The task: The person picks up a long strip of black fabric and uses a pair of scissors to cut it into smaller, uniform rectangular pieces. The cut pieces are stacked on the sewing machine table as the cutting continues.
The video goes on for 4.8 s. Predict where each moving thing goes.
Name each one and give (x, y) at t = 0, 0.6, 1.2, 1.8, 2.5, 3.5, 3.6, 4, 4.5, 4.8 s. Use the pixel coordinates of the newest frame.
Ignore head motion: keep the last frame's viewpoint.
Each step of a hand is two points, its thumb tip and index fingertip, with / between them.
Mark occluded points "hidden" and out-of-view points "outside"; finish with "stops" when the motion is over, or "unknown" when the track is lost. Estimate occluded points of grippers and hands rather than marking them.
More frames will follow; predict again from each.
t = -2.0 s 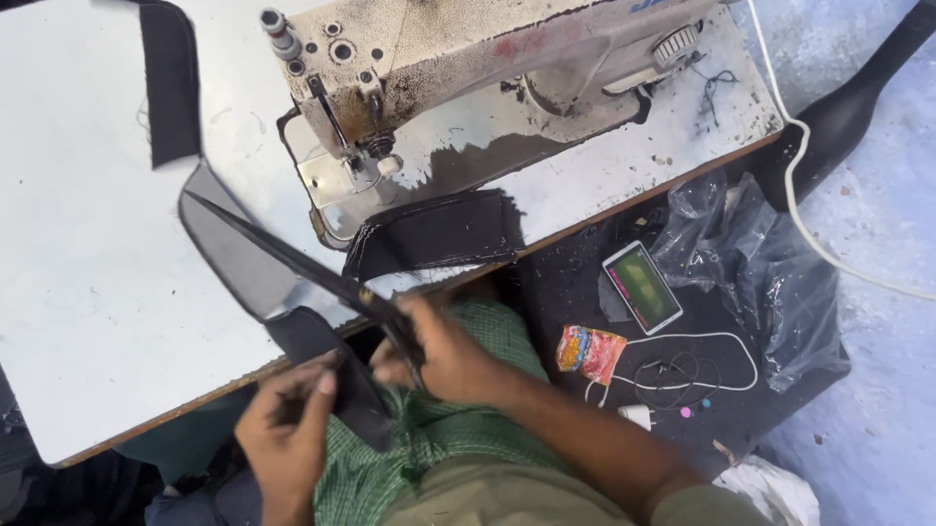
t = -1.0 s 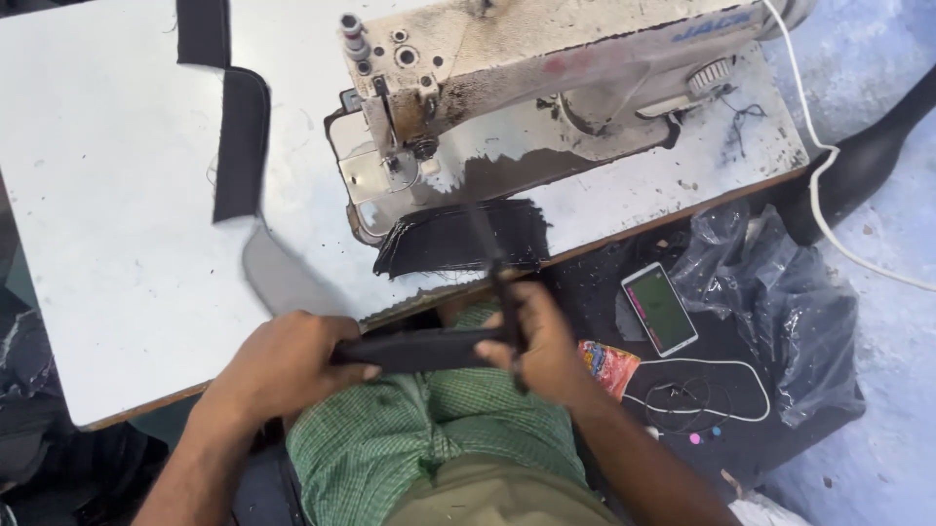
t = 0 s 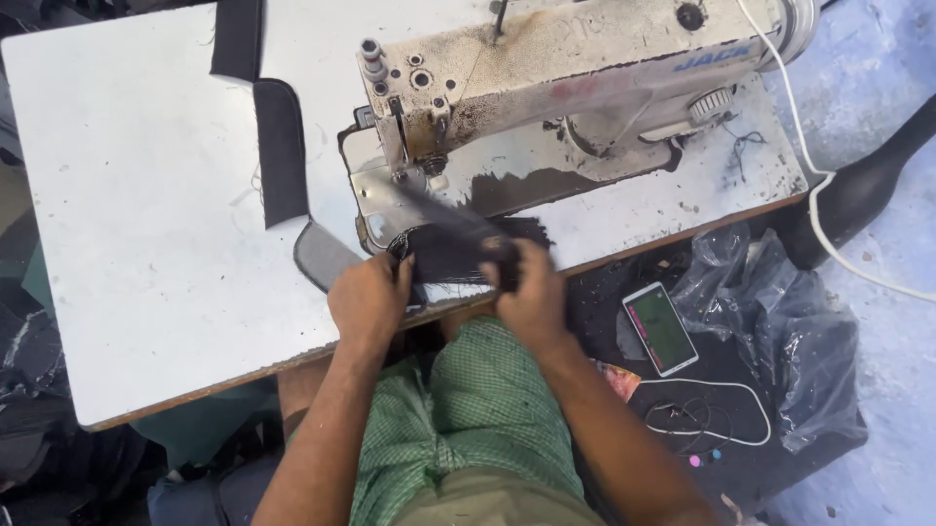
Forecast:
large black tailor's scissors: (461, 226) (388, 215) (480, 363) (457, 338) (528, 265) (364, 221) (365, 220) (381, 222) (472, 375) (454, 344)
long strip of linked black fabric pieces: (288, 197) (298, 228) (294, 225) (290, 223) (314, 261) (280, 166) (265, 167) (279, 227) stops
left hand: (412, 259)/(393, 278) (372, 303)/(368, 299) (367, 302)/(370, 298) (366, 309)/(366, 308) (351, 383)/(343, 367) (397, 277)/(368, 290) (369, 302)/(341, 304) (346, 318)/(339, 311) (344, 320)/(339, 309) (343, 328)/(339, 318)
right hand: (488, 263)/(520, 237) (436, 276)/(448, 232) (518, 430)/(498, 392) (480, 401)/(473, 373) (486, 362)/(504, 318) (433, 261)/(429, 226) (434, 259)/(432, 224) (428, 283)/(445, 237) (503, 442)/(489, 404) (475, 410)/(471, 385)

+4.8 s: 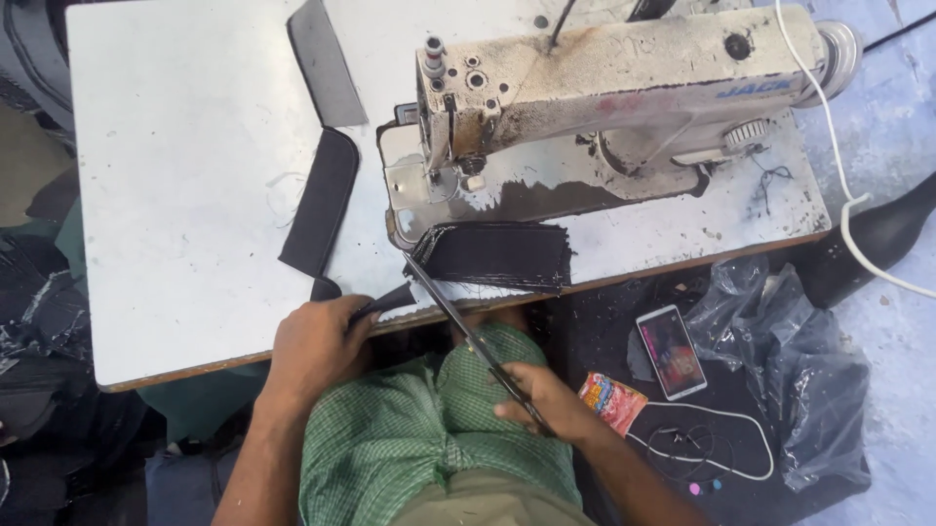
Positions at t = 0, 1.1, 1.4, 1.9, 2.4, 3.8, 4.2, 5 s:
large black tailor's scissors: (475, 343) (632, 200) (580, 224) (498, 360) (489, 332) (635, 251) (612, 189) (484, 343)
long strip of linked black fabric pieces: (317, 212) (342, 201) (336, 194) (337, 193) (334, 192) (334, 241) (344, 203) (340, 195)
left hand: (374, 318)/(370, 308) (394, 304)/(389, 300) (399, 288)/(395, 281) (397, 291)/(395, 284) (396, 290)/(394, 283) (359, 332)/(353, 316) (392, 296)/(386, 294) (390, 305)/(390, 294)
right hand: (494, 410)/(489, 385) (568, 257)/(611, 230) (562, 283)/(597, 265) (519, 431)/(512, 382) (516, 402)/(508, 359) (541, 346)/(578, 300) (561, 240)/(601, 222) (514, 412)/(497, 375)

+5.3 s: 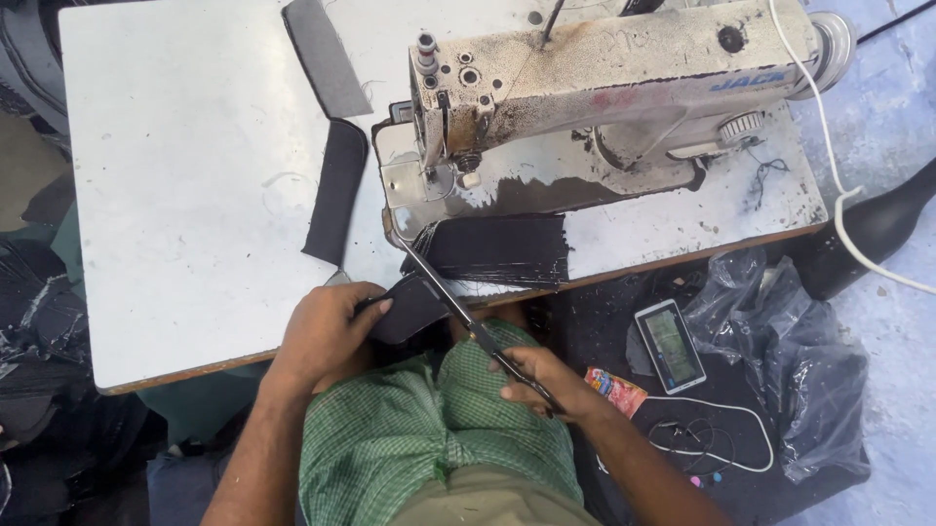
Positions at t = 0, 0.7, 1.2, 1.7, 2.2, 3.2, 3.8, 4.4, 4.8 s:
large black tailor's scissors: (471, 324) (638, 243) (545, 187) (390, 208) (480, 319) (449, 271) (601, 260) (609, 186) (489, 311)
long strip of linked black fabric pieces: (335, 194) (347, 250) (324, 163) (315, 169) (337, 195) (340, 200) (334, 231) (327, 172) (322, 165)
left hand: (386, 307)/(384, 296) (400, 365)/(388, 363) (421, 256)/(409, 267) (384, 302)/(368, 301) (387, 304)/(382, 296) (413, 339)/(416, 320) (347, 318)/(348, 304) (401, 278)/(394, 276) (395, 276)/(388, 274)
right hand: (501, 397)/(493, 371) (565, 314)/(601, 285) (541, 233)/(579, 218) (443, 246)/(453, 215) (494, 398)/(485, 353) (444, 350)/(465, 300) (523, 369)/(544, 321) (553, 237)/(594, 220) (496, 371)/(499, 337)

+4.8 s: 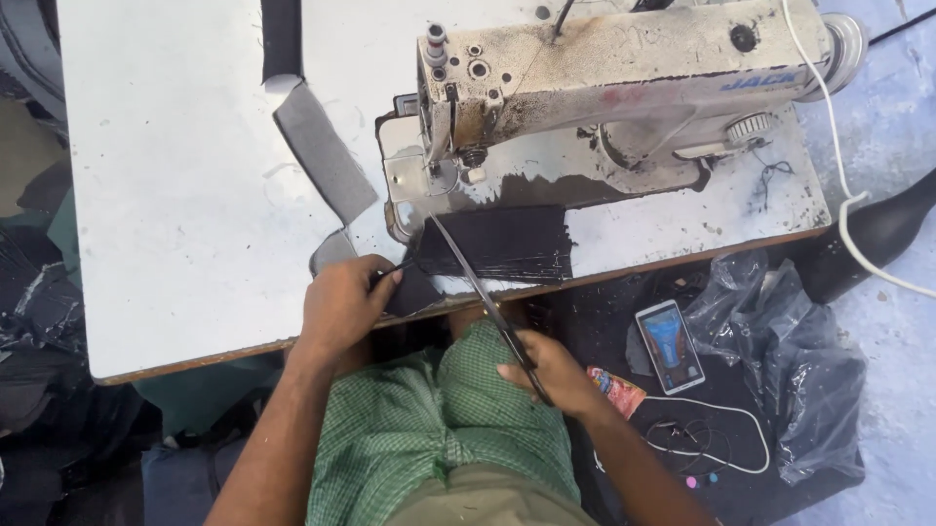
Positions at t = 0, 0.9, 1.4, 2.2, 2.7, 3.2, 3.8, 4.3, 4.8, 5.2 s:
large black tailor's scissors: (491, 311) (484, 344) (480, 337) (645, 212) (446, 230) (380, 203) (483, 360) (460, 308) (645, 200) (655, 227)
long strip of linked black fabric pieces: (326, 161) (313, 170) (312, 170) (331, 199) (334, 154) (314, 203) (313, 193) (348, 232) (350, 231) (375, 246)
left hand: (398, 275)/(391, 272) (384, 292)/(384, 284) (382, 293)/(378, 289) (425, 300)/(417, 310) (416, 245)/(407, 264) (374, 304)/(363, 300) (372, 303)/(368, 297) (431, 373)/(427, 371) (430, 326)/(419, 287) (422, 363)/(405, 367)
right hand: (498, 372)/(501, 338) (511, 411)/(500, 373) (505, 404)/(497, 379) (570, 270)/(609, 246) (478, 263)/(501, 232) (430, 248)/(443, 213) (512, 429)/(497, 391) (460, 390)/(464, 338) (566, 291)/(603, 255) (577, 310)/(614, 268)

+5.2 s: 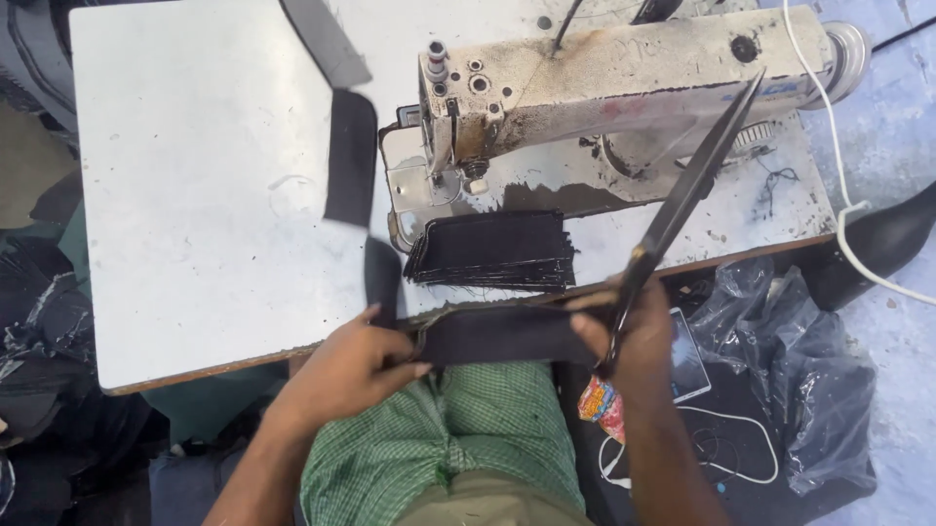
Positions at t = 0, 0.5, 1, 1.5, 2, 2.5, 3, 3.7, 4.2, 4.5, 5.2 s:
large black tailor's scissors: (654, 241) (548, 198) (388, 234) (390, 216) (500, 375) (485, 347) (539, 275) (531, 219) (395, 208) (422, 215) (464, 341)
long strip of linked black fabric pieces: (377, 256) (333, 151) (337, 159) (324, 234) (323, 226) (319, 230) (338, 243) (372, 191) (302, 211) (335, 218) (329, 220)
left hand: (421, 373)/(405, 376) (421, 245)/(410, 272) (417, 249)/(409, 273) (370, 318)/(363, 307) (368, 321)/(369, 307) (365, 338)/(367, 328) (381, 378)/(361, 361) (423, 264)/(407, 282) (363, 331)/(349, 321) (364, 310)/(355, 305) (352, 337)/(355, 315)
right hand: (576, 323)/(613, 281) (539, 241)/(578, 223) (470, 259)/(453, 227) (442, 260)/(450, 221) (529, 444)/(515, 405) (505, 421)/(504, 384) (499, 366)/(519, 317) (528, 256)/(564, 236) (433, 257)/(451, 226) (447, 282)/(464, 240) (477, 414)/(478, 384)

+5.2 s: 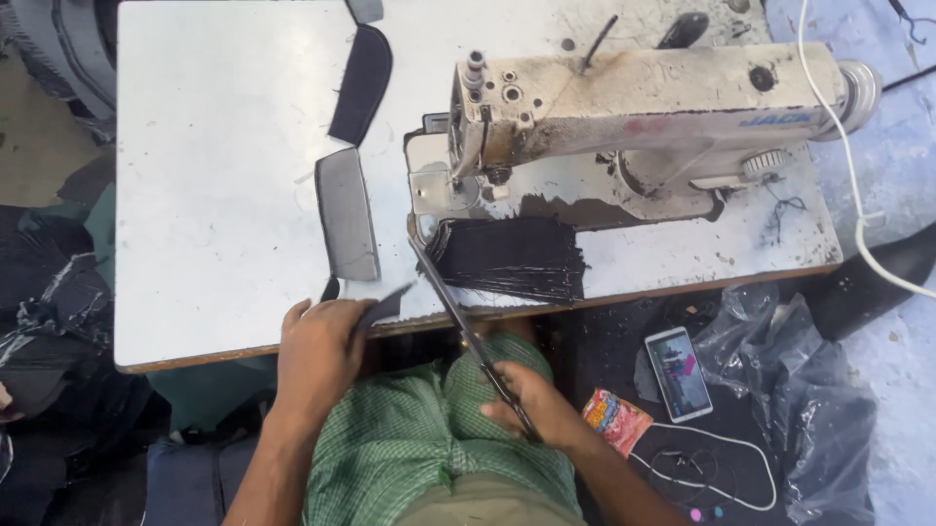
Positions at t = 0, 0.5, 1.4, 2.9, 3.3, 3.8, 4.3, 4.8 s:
large black tailor's scissors: (471, 339) (433, 289) (585, 233) (509, 375) (488, 339) (473, 291) (577, 276) (562, 209)
long strip of linked black fabric pieces: (347, 212) (380, 219) (392, 198) (363, 201) (357, 201) (375, 217) (358, 247) (363, 169)
left hand: (363, 329)/(367, 307) (384, 420)/(404, 352) (419, 346)/(416, 343) (394, 297)/(392, 294) (394, 303)/(392, 301) (432, 354)/(425, 352) (387, 355)/(373, 359) (444, 251)/(427, 265)
right hand: (482, 411)/(483, 382) (417, 371)/(432, 329) (566, 311)/(595, 268) (543, 443)/(521, 411) (518, 408)/(508, 386) (465, 369)/(478, 327) (533, 346)/(556, 313) (558, 243)/(595, 228)

